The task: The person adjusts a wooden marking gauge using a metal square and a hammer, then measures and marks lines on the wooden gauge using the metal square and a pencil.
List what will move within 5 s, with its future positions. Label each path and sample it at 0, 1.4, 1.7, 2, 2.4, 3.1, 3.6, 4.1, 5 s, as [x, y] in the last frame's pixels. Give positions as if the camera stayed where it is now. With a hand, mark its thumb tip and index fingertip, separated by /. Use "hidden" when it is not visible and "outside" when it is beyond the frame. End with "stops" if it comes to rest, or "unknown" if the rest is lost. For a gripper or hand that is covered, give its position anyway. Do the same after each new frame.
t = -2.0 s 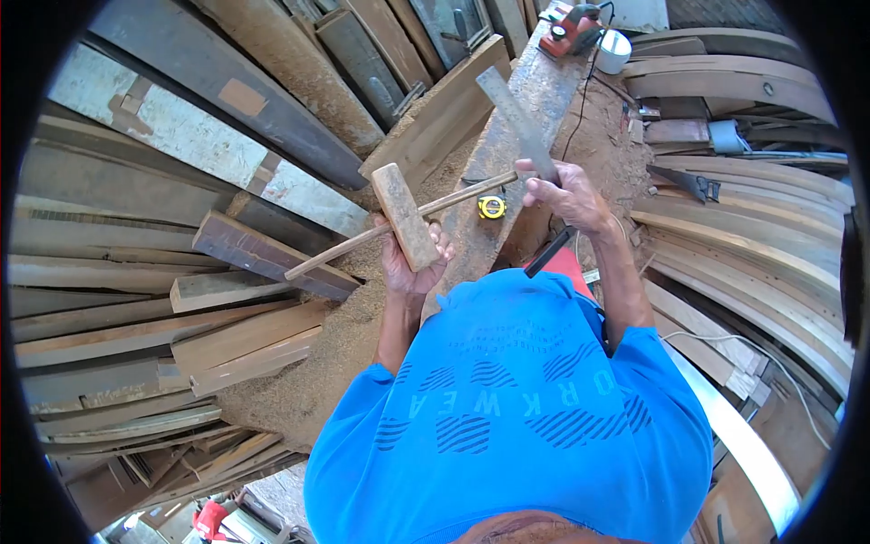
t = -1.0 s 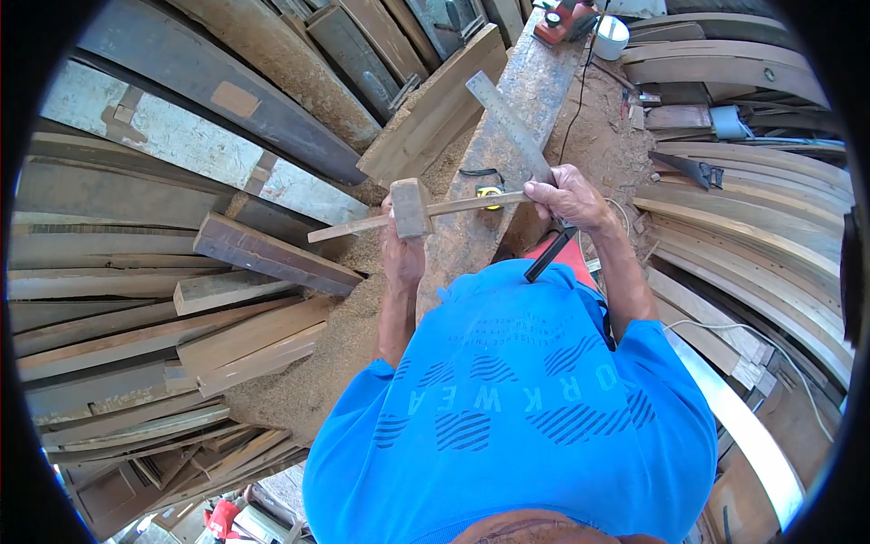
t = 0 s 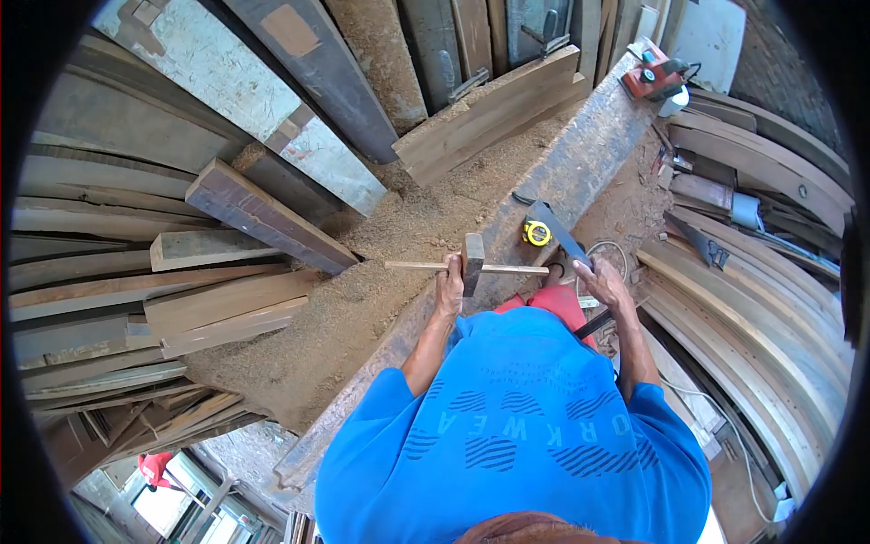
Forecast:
wooden marking gauge: [472, 264] [489, 244] [500, 249] [502, 252] [500, 255] [507, 250] [522, 242] [532, 238] [509, 250]
metal try square: [576, 252] [569, 272] [582, 269] [584, 274] [577, 278] [578, 275] [586, 270] [598, 269] [583, 279]
left hand: [453, 256]/[467, 257] [474, 227]/[490, 233] [486, 226]/[506, 247] [490, 229]/[505, 252] [488, 232]/[502, 254] [499, 231]/[507, 226] [515, 226]/[515, 209] [523, 220]/[530, 202] [501, 233]/[511, 222]
right hand: [577, 264]/[587, 276] [588, 273]/[590, 282] [601, 275]/[603, 286] [602, 280]/[606, 289] [593, 282]/[596, 290] [592, 281]/[594, 289] [603, 274]/[605, 286] [615, 274]/[617, 288] [598, 283]/[600, 292]

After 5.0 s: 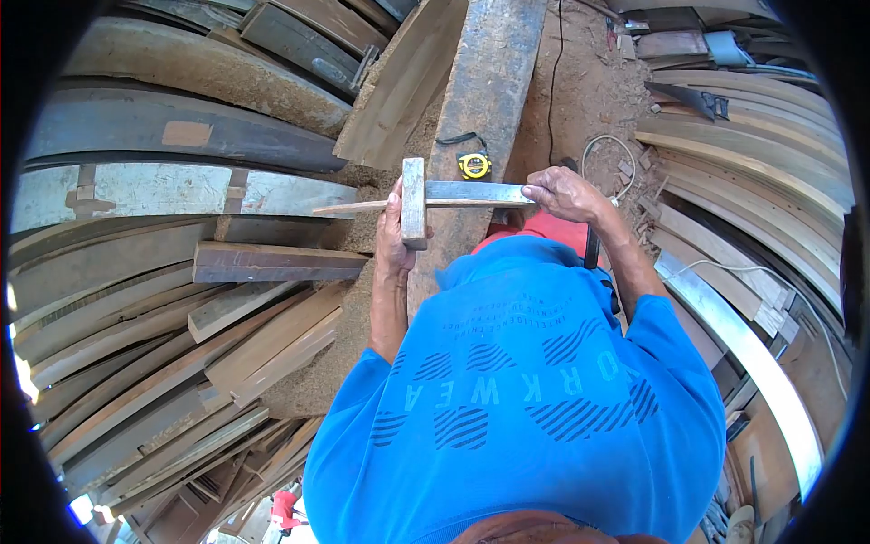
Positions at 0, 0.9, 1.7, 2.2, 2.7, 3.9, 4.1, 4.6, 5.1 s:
wooden marking gauge: [413, 203] [416, 203] [417, 199] [432, 193] [439, 146] [408, 220] stops
metal try square: [508, 193] [510, 195] [513, 176] [500, 192] [473, 201] [513, 196] [510, 196] [507, 197] [493, 187]
left hand: [390, 194]/[409, 176] [393, 194]/[411, 175] [394, 190]/[412, 173] [407, 182]/[431, 170] [430, 169]/[413, 151] [377, 188]/[411, 188] [378, 190]/[410, 187] [378, 190]/[411, 185] [380, 188]/[414, 193]
right hand: [526, 191]/[540, 198] [529, 194]/[543, 200] [525, 191]/[538, 195] [512, 211]/[528, 216] [491, 214]/[496, 213] [534, 186]/[550, 187] [532, 187]/[549, 189] [528, 188]/[547, 189] [501, 210]/[518, 212]

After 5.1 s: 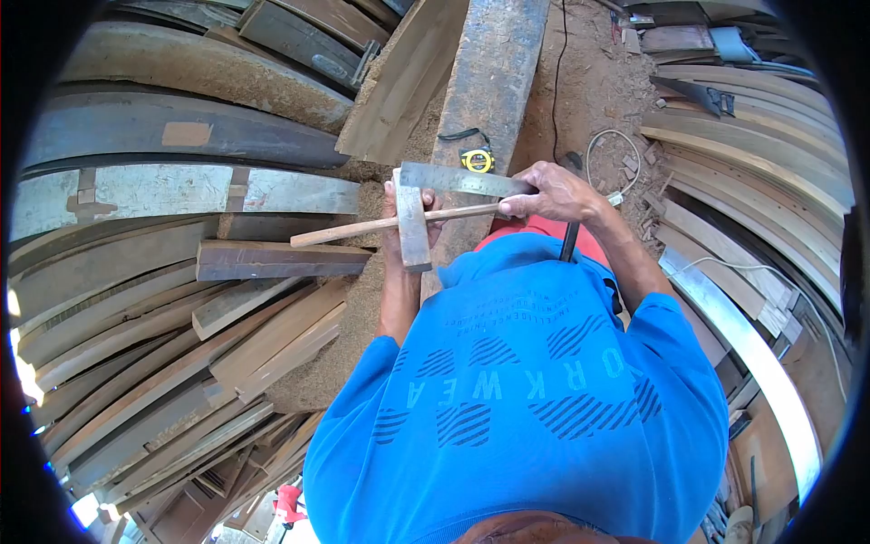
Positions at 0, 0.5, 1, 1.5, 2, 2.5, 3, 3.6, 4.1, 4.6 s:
wooden marking gauge: [412, 219] [420, 220] [429, 237] [447, 224] [454, 226] [444, 233] [455, 212] [480, 162] [480, 149] [480, 143]
metal try square: [496, 185] [495, 170] [477, 148] [460, 163] [462, 154] [507, 49] [498, 57] stops
yellow tape measure: [477, 160] [477, 160] [477, 160] [477, 160] [477, 160] [477, 160] [477, 160] [499, 66] [499, 17] [510, 13]
left hand: [381, 187]/[416, 192] [384, 189]/[413, 177] [383, 234]/[409, 207] [465, 220]/[458, 192] [459, 222]/[473, 193] [454, 229]/[464, 202] [464, 209]/[476, 179] [486, 154]/[493, 130] [483, 149]/[489, 115] [487, 150]/[489, 119]
right hand: [503, 210]/[521, 212] [506, 202]/[517, 203] [484, 183]/[486, 183] [475, 185]/[479, 185] [472, 167]/[485, 171] [503, 53]/[512, 52] [482, 140]/[467, 117] [518, 63]/[508, 48] [504, 19]/[499, 1] [604, 20]/[609, 22]

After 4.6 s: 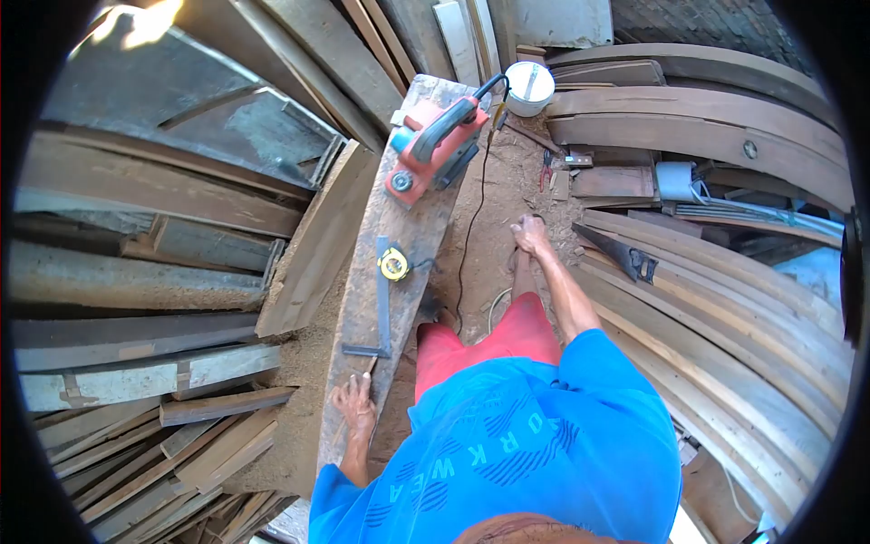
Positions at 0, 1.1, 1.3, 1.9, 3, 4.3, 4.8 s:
wooden-handled hammer: [529, 135] [512, 150] [509, 164] [538, 257] [377, 380] [375, 385] [379, 356]
left hand: [364, 397]/[366, 374] [385, 391]/[360, 386] [381, 399]/[359, 386] [363, 401]/[363, 375] stops
right hand: [512, 227]/[520, 222] [517, 172]/[521, 168] [510, 183]/[514, 187] [518, 287]/[522, 287] [396, 391]/[378, 375] [391, 397]/[373, 382] [388, 374]/[378, 355]

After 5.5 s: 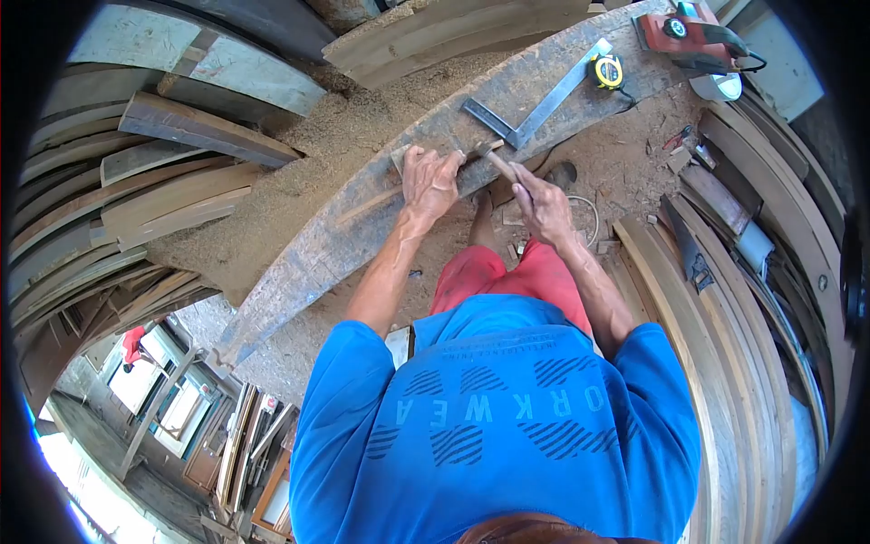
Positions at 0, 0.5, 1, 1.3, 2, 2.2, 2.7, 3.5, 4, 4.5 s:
wooden marking gauge: [420, 173] [423, 173] [432, 174] stops
wooden-handled hammer: [502, 166] [566, 93] [556, 122] stops
left hand: [450, 172]/[461, 164] [454, 170]/[477, 155] [458, 169]/[482, 156] [457, 171]/[485, 156] [458, 171]/[484, 159] [456, 171]/[481, 158] [457, 170]/[477, 159] [461, 174]/[475, 162] [455, 161]/[465, 152] [434, 168]/[440, 150]
right hand: [522, 189]/[518, 161] [556, 133]/[563, 95] [569, 155]/[581, 139] [551, 234]/[551, 230] [558, 276]/[549, 279] [549, 284]/[543, 287] [549, 297]/[543, 299] [475, 305]/[470, 303] [582, 281]/[580, 279] [607, 227]/[612, 221]

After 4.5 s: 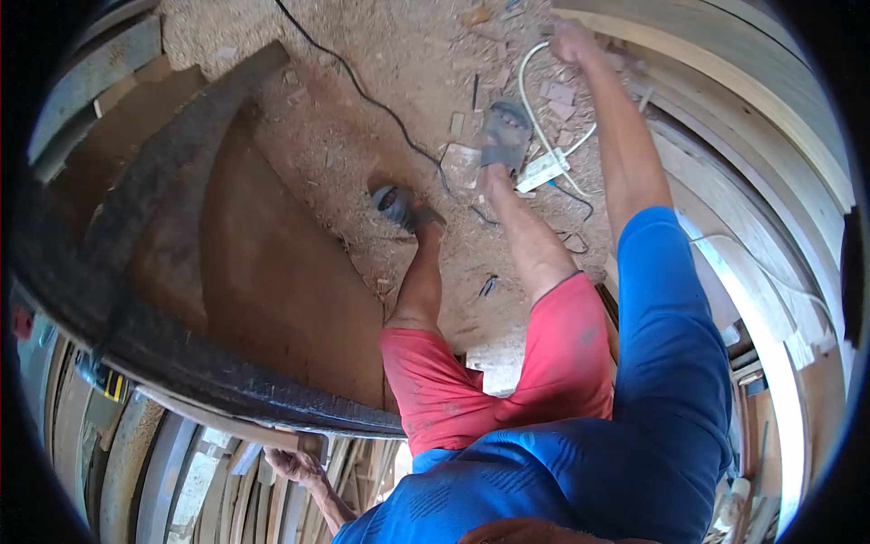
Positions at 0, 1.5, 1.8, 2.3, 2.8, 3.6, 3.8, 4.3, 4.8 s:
wooden marking gauge: [292, 456] [281, 458] [277, 454] [277, 465] [280, 464] [286, 458] [284, 458] [285, 485] [287, 449]
metal try square: [203, 425] [203, 425] [203, 425] [203, 425] [203, 425] [186, 418] [196, 411] [188, 393] [230, 435]
dark pencil: [474, 92] [492, 91] [463, 147] [384, 252] [174, 407] [217, 431] [184, 413] [196, 405] [240, 459]
left hand: [286, 447]/[270, 438] [287, 442]/[273, 438] [281, 442]/[273, 442] [281, 452]/[263, 450] [280, 458]/[264, 455] [284, 452]/[265, 446] [283, 453]/[264, 450] [288, 483]/[273, 482] [300, 455]/[292, 451]
right hand: [555, 42]/[550, 21] [509, 116]/[519, 107] [478, 161]/[490, 155] [382, 285]/[392, 272] [206, 428]/[171, 420] [226, 446]/[207, 429] [215, 432]/[196, 421] [223, 420]/[197, 406] [272, 465]/[267, 450]

